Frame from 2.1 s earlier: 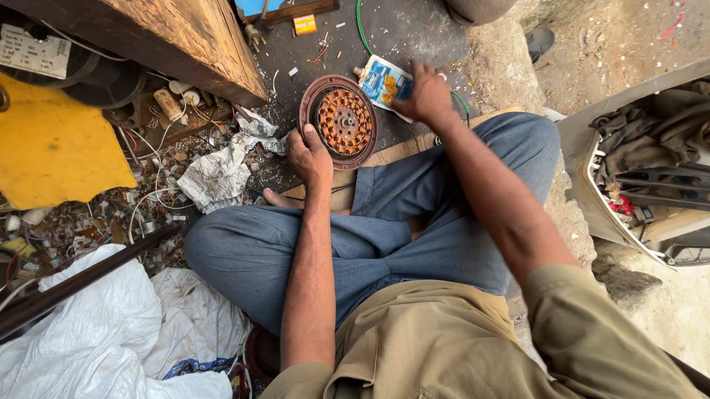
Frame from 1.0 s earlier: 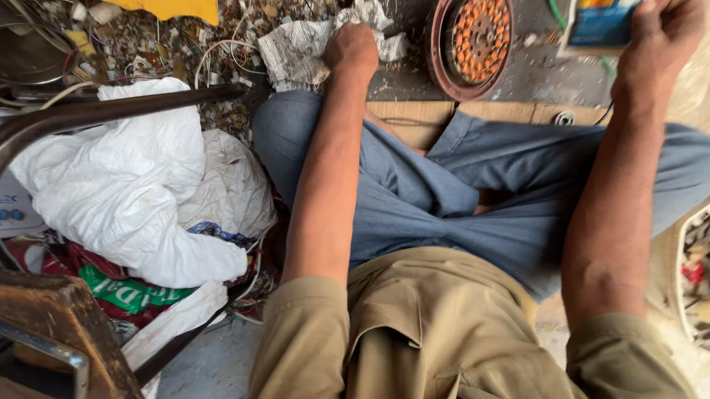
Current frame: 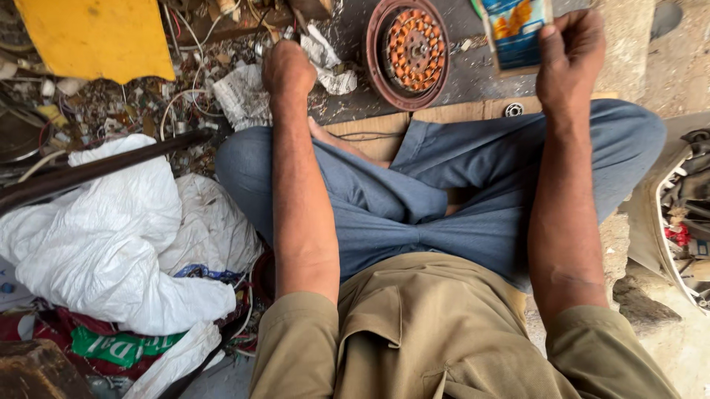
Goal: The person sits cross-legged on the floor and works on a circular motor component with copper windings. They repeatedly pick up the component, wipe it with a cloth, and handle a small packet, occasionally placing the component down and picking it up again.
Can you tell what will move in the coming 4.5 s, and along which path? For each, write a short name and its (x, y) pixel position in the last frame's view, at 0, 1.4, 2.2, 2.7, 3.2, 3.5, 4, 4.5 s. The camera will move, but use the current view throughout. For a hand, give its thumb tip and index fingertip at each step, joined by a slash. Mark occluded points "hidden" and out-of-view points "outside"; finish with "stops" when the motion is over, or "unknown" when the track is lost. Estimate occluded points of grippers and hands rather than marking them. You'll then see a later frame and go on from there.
blue and white spouted packet: (517, 24) (490, 26) (460, 48) (459, 52) (458, 56) (461, 56) (460, 58) (469, 43)
left hand: (306, 64)/(302, 59) (329, 16)/(330, 17) (411, 26)/(409, 15) (411, 34)/(415, 17) (414, 41)/(421, 22) (421, 49)/(411, 11) (423, 48)/(416, 17) (426, 56)/outside
right hand: (549, 25)/(556, 35) (522, 31)/(530, 37) (491, 47)/(499, 49) (492, 46)/(501, 51) (492, 48)/(501, 51) (492, 49)/(501, 52) (493, 49)/(502, 50) (508, 36)/(516, 42)

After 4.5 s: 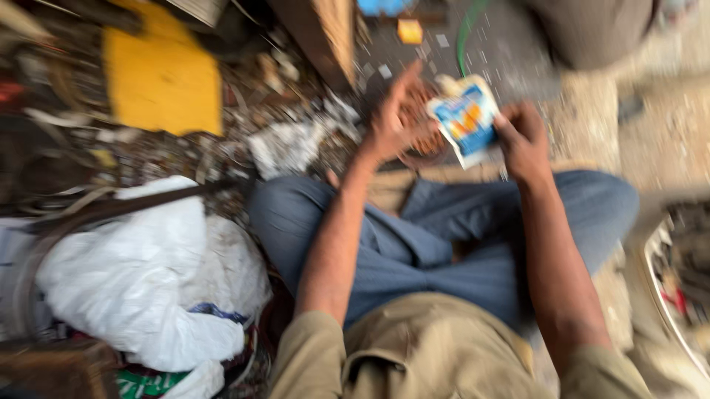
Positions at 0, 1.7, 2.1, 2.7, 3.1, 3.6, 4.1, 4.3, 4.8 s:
right hand: (497, 116)/(504, 121) (460, 129)/(459, 123) (460, 132)/(459, 125) (461, 131)/(464, 122) (467, 135)/(478, 117) (645, 2)/(627, 16) (534, 82)/(621, 15) (530, 91)/(610, 21) (528, 86)/(518, 68)

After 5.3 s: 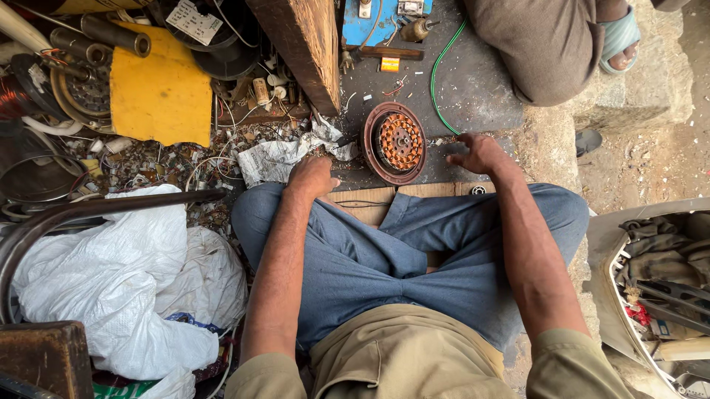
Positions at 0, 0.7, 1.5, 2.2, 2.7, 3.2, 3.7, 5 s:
left hand: (337, 184)/(326, 172) (336, 182)/(326, 169) (333, 188)/(319, 179) (335, 182)/(323, 170) (333, 182)/(321, 167) (333, 183)/(322, 168) (331, 187)/(319, 174) (358, 160)/(349, 137)
right hand: (447, 161)/(457, 137) (537, 83)/(533, 82) (460, 138)/(479, 117) (460, 141)/(477, 121) (462, 138)/(483, 118) (462, 138)/(482, 120) (461, 141)/(481, 121) (432, 144)/(451, 124)

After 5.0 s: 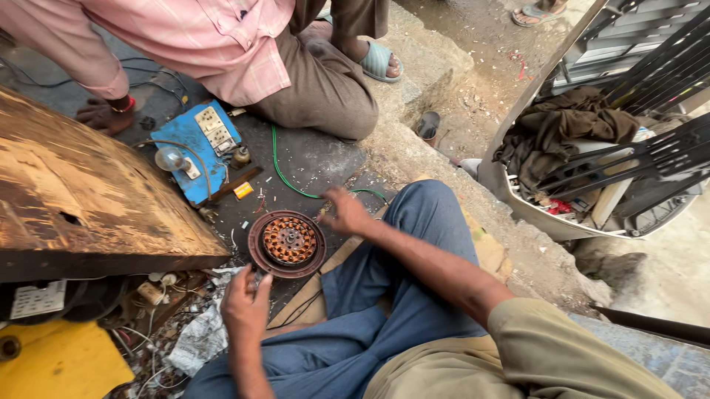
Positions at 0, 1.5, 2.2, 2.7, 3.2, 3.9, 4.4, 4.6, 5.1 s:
left hand: (268, 277)/(249, 266) (489, 235)/(482, 206) (242, 283)/(225, 272) (273, 296)/(257, 283) (272, 294)/(258, 284) (274, 297)/(261, 286) (279, 303)/(264, 307) (277, 300)/(262, 297) (277, 293)/(260, 284)
right hand: (317, 217)/(320, 192) (283, 255)/(274, 216) (360, 102)/(348, 86) (345, 236)/(337, 216) (339, 227)/(333, 191) (352, 212)/(342, 184) (358, 207)/(353, 188) stops

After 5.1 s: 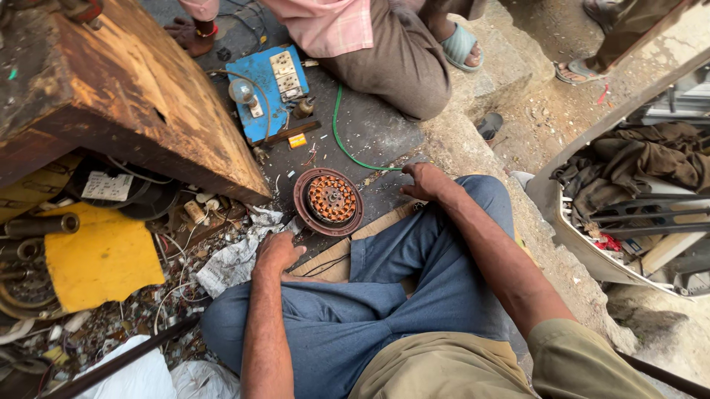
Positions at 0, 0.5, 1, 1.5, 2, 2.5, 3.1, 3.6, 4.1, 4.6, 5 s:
left hand: (304, 249)/(290, 236) (306, 248)/(290, 236) (307, 248)/(291, 236) (306, 254)/(290, 246) (291, 259)/(284, 257) (298, 257)/(284, 250) (286, 248)/(282, 247) (307, 252)/(290, 245) (309, 246)/(294, 236) stops
right hand: (402, 190)/(404, 170) (401, 190)/(405, 169) (404, 189)/(406, 168) (402, 190)/(404, 169) (402, 191)/(404, 171) (406, 190)/(408, 170) (403, 189)/(405, 167) (403, 188)/(407, 167) (351, 247)/(348, 220) (346, 280)/(340, 258) (339, 279)/(343, 256)

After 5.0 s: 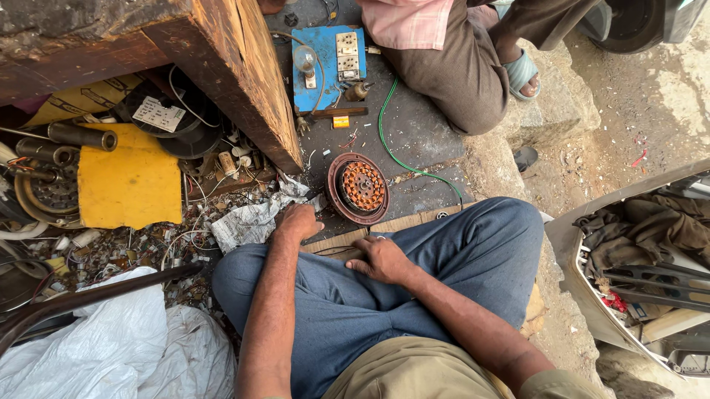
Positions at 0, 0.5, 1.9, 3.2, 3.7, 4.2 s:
crumpled dirty white rag: (248, 222) (248, 222) (248, 222) (248, 222) (255, 215) (380, 206)
left hand: (324, 226)/(309, 215) (324, 226)/(312, 215) (377, 231)/(359, 208) (339, 210)/(332, 207) (270, 195)/(269, 197) (387, 209)/(386, 194)
right hand: (348, 267)/(356, 247) (345, 259)/(360, 251) (348, 275)/(353, 271) (360, 262)/(356, 250) (364, 248)/(364, 234) (380, 213)/(369, 190)

